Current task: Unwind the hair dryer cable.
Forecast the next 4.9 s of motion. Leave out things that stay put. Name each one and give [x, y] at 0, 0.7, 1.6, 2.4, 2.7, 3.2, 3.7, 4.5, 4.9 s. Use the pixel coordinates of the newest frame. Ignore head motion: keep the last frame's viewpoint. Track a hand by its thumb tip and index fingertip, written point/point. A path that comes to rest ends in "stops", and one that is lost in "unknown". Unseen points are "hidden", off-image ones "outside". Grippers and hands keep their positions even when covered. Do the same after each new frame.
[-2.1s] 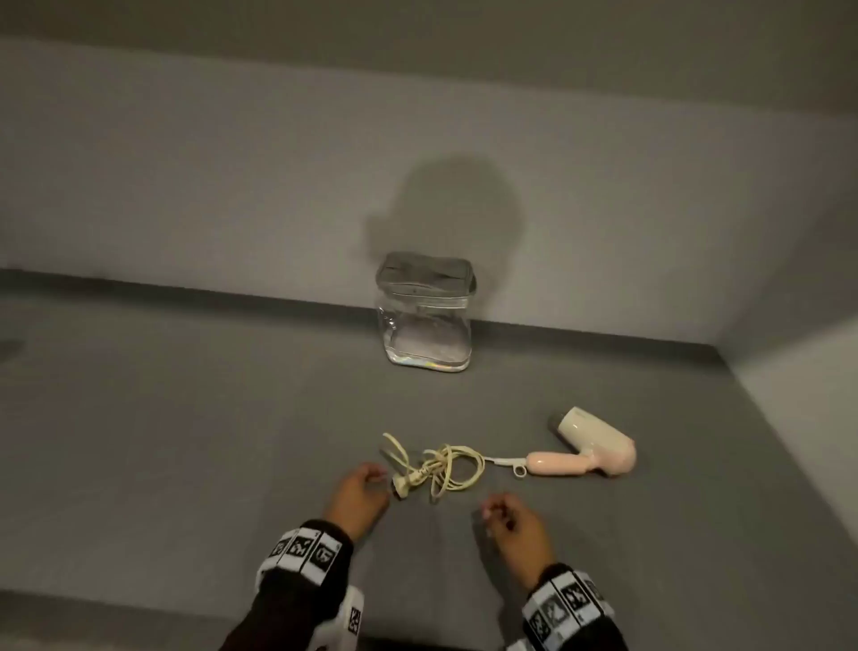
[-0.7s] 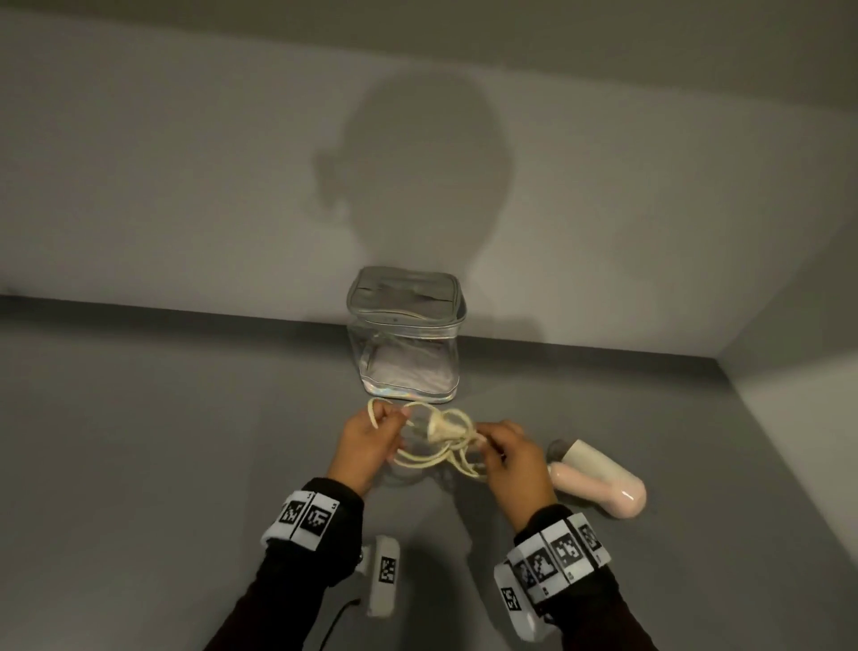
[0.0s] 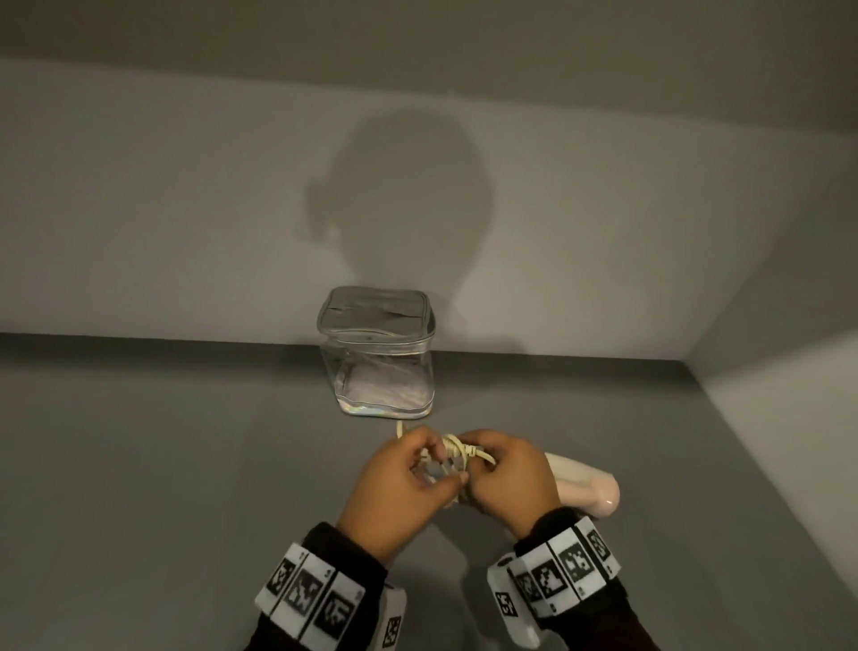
cream hair dryer cable with plug: [452, 459] [458, 451] [439, 462] [465, 455] [459, 441] [468, 490] [462, 475] [443, 447] [444, 427]
left hand: [469, 477]/[446, 459] [402, 426]/[410, 442] [440, 432]/[462, 391] [444, 471]/[443, 463] [387, 445]/[418, 416] [448, 471]/[453, 467] [459, 469]/[469, 482] [427, 428]/[443, 431] [426, 416]/[434, 422]
right hand: [471, 459]/[449, 441] [528, 451]/[526, 442] [468, 456]/[463, 483] [463, 485]/[481, 493] [479, 461]/[495, 481] [492, 473]/[470, 448] [477, 470]/[496, 446] [506, 483]/[520, 524] [483, 541]/[467, 547]

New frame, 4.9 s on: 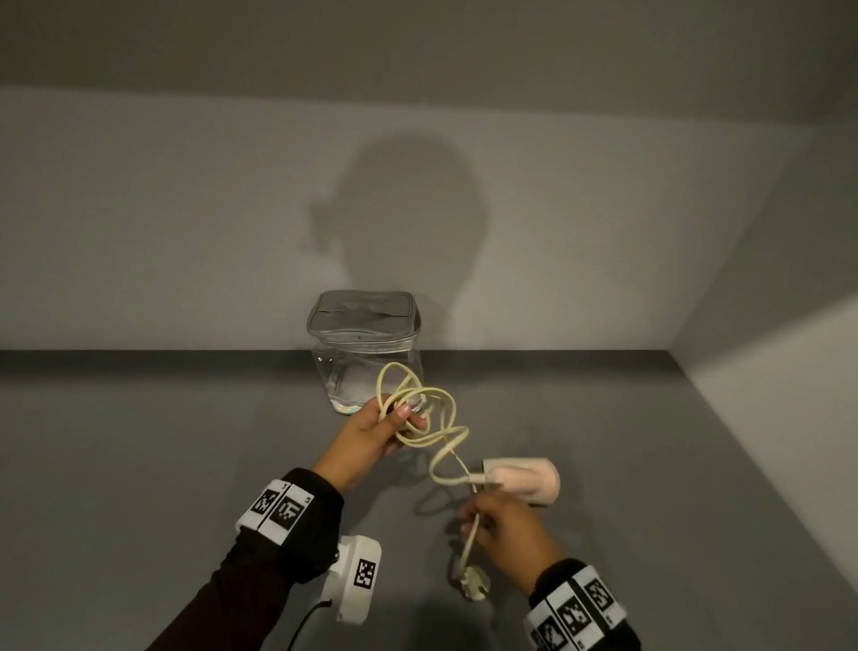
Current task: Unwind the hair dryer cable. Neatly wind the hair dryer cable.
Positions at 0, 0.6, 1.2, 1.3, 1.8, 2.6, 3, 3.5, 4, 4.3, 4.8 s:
white and pink hair dryer: [524, 479] [524, 479] [468, 501] [466, 499] [506, 485] [488, 511] [479, 525] [489, 526] [486, 520] [485, 517] [458, 525]
cream hair dryer cable with plug: [426, 416] [403, 400] [249, 458] [237, 451] [198, 547] [458, 531] [459, 420] [425, 410] [437, 455] [450, 424] [430, 444]
left hand: [408, 405]/[415, 411] [371, 369]/[400, 361] [59, 481]/[89, 480] outside/[6, 497] [399, 475]/[408, 409] [418, 523]/[423, 513] [443, 410]/[456, 413] [352, 459]/[342, 472] [448, 433]/[421, 431] [350, 417]/[351, 426] [373, 480]/[371, 488]
right hand: [469, 525]/[452, 530] [416, 483]/[389, 500] [483, 404]/[463, 411] [479, 401]/[457, 406] [438, 429]/[404, 457] [496, 404]/[455, 415] [485, 414]/[483, 450] [497, 418]/[490, 449] [450, 426]/[432, 469] [501, 417]/[501, 448] [455, 421]/[455, 454]

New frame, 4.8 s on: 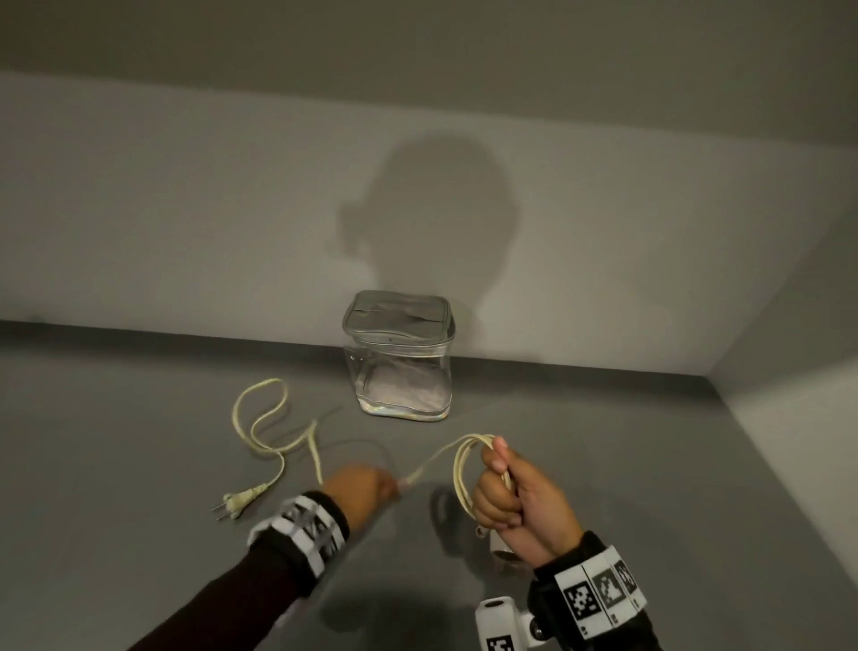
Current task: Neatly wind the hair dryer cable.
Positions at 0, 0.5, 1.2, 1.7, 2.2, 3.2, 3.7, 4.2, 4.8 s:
white and pink hair dryer: [503, 545] [519, 491] [516, 537] [507, 543] [508, 548] [518, 508] [522, 489] [516, 544] [521, 491]
cream hair dryer cable with plug: [463, 454] [462, 487] [477, 447] [497, 488] [461, 477] [481, 464] [446, 486] [470, 474] [467, 438]
left hand: [400, 484]/[396, 491] [468, 493]/[433, 461] [336, 401]/[323, 418] [466, 543]/[442, 534] [454, 452]/[413, 454] [455, 549]/[449, 549] [452, 474]/[434, 461] [387, 443]/[395, 446] [471, 539]/[448, 522]
right hand: [495, 434]/[493, 469] [462, 446]/[444, 484] [518, 432]/[525, 468] [503, 430]/[492, 452] [484, 439]/[489, 479] [478, 434]/[466, 450] [451, 437]/[443, 496] [502, 430]/[503, 473] [443, 437]/[439, 448]

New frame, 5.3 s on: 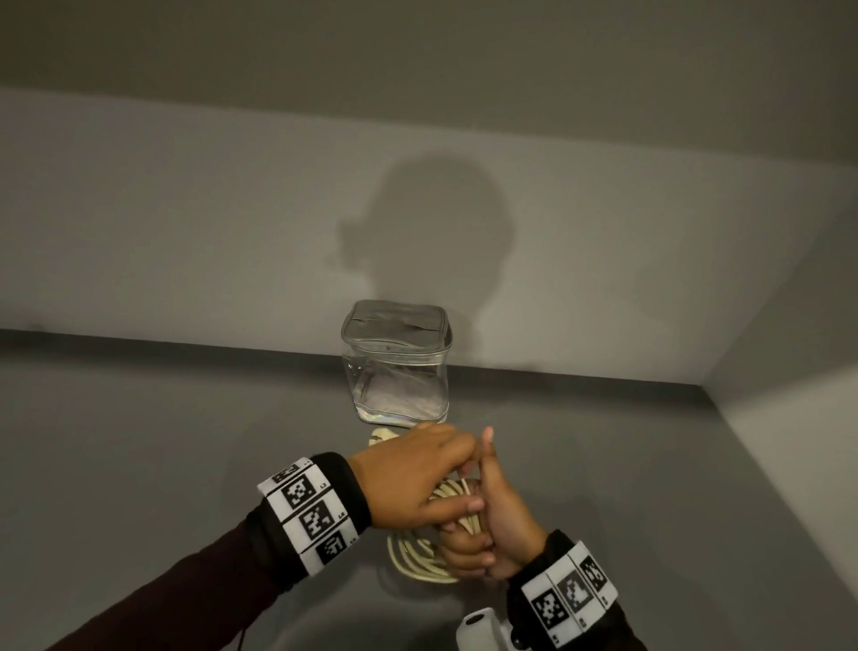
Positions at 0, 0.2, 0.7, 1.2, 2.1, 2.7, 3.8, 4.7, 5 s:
white and pink hair dryer: [504, 516] [498, 525] [484, 549] [476, 530] [494, 527] [472, 533] [473, 526] [465, 533] [469, 540]
cream hair dryer cable with plug: [429, 540] [434, 541] [458, 493] [457, 444] [467, 473] [440, 485] [452, 471] [463, 473] [462, 475]
left hand: [486, 497]/[463, 478] [492, 494]/[480, 483] [468, 455]/[454, 464] [427, 408]/[446, 419] [468, 415]/[477, 450] [440, 433]/[432, 466] [444, 406]/[439, 439] [464, 456]/[468, 412] [458, 447]/[470, 427]
right hand: [486, 428]/[459, 517] [472, 455]/[463, 519] [477, 407]/[459, 480] [485, 408]/[447, 427] [478, 397]/[465, 419] [493, 413]/[482, 421] [512, 386]/[508, 372] [456, 499]/[451, 459] [462, 510]/[454, 450]

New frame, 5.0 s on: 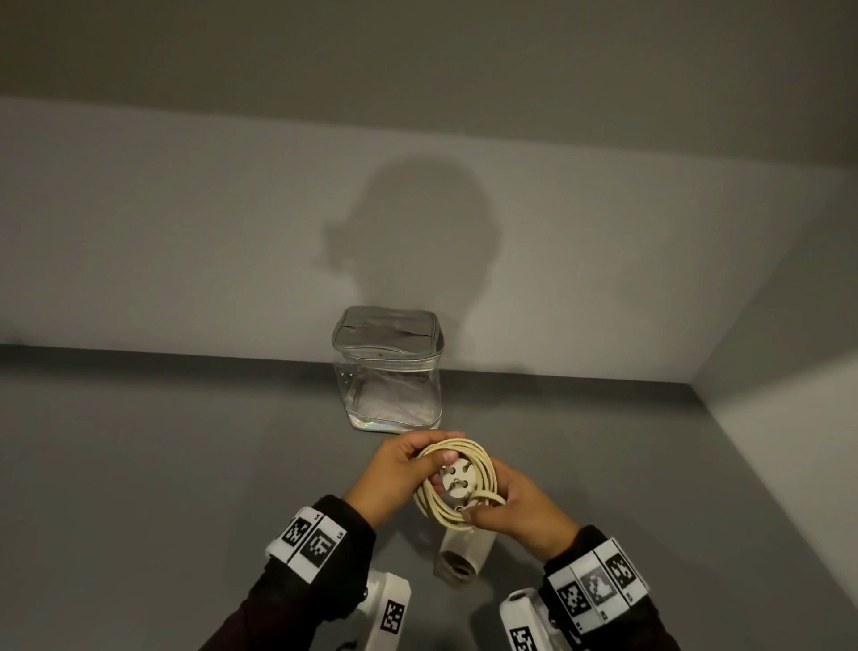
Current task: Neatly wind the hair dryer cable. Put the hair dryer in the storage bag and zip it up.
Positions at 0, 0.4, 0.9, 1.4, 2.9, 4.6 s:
white and pink hair dryer: [465, 549] [488, 545] [461, 548] [459, 536] [450, 537] [339, 623]
cream hair dryer cable with plug: [457, 483] [461, 490] [436, 502] [478, 496] [442, 498] [481, 614]
left hand: [453, 455]/[464, 433] [454, 447]/[470, 463] [479, 482]/[474, 460] [484, 468]/[500, 422] [457, 469]/[467, 470] unknown
right hand: [458, 519]/[448, 457] [453, 507]/[458, 454] [416, 488]/[418, 469] [504, 425]/[492, 429] [434, 467]/[439, 462] unknown

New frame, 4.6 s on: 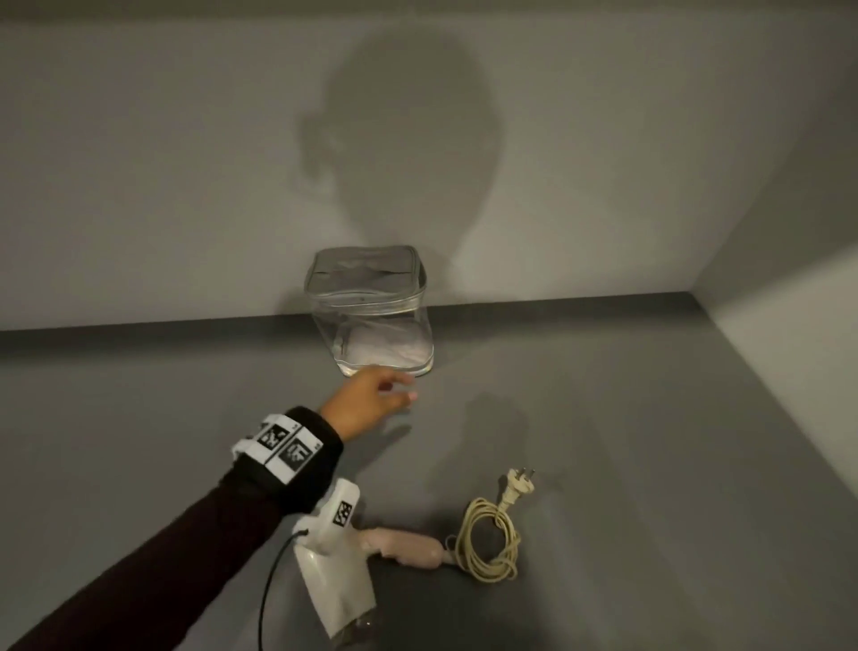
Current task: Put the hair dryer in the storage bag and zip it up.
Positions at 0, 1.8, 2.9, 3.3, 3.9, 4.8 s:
white and pink hair dryer: [351, 564] [351, 564] [367, 89] [346, 309] [366, 501] [366, 501]
cream hair dryer cable with plug: [488, 540] [488, 540] [394, 398] [358, 436] [419, 491] [419, 491]
clear storage bag with holographic lid: [371, 310] hidden [372, 424] [368, 435] [377, 442] [395, 442]

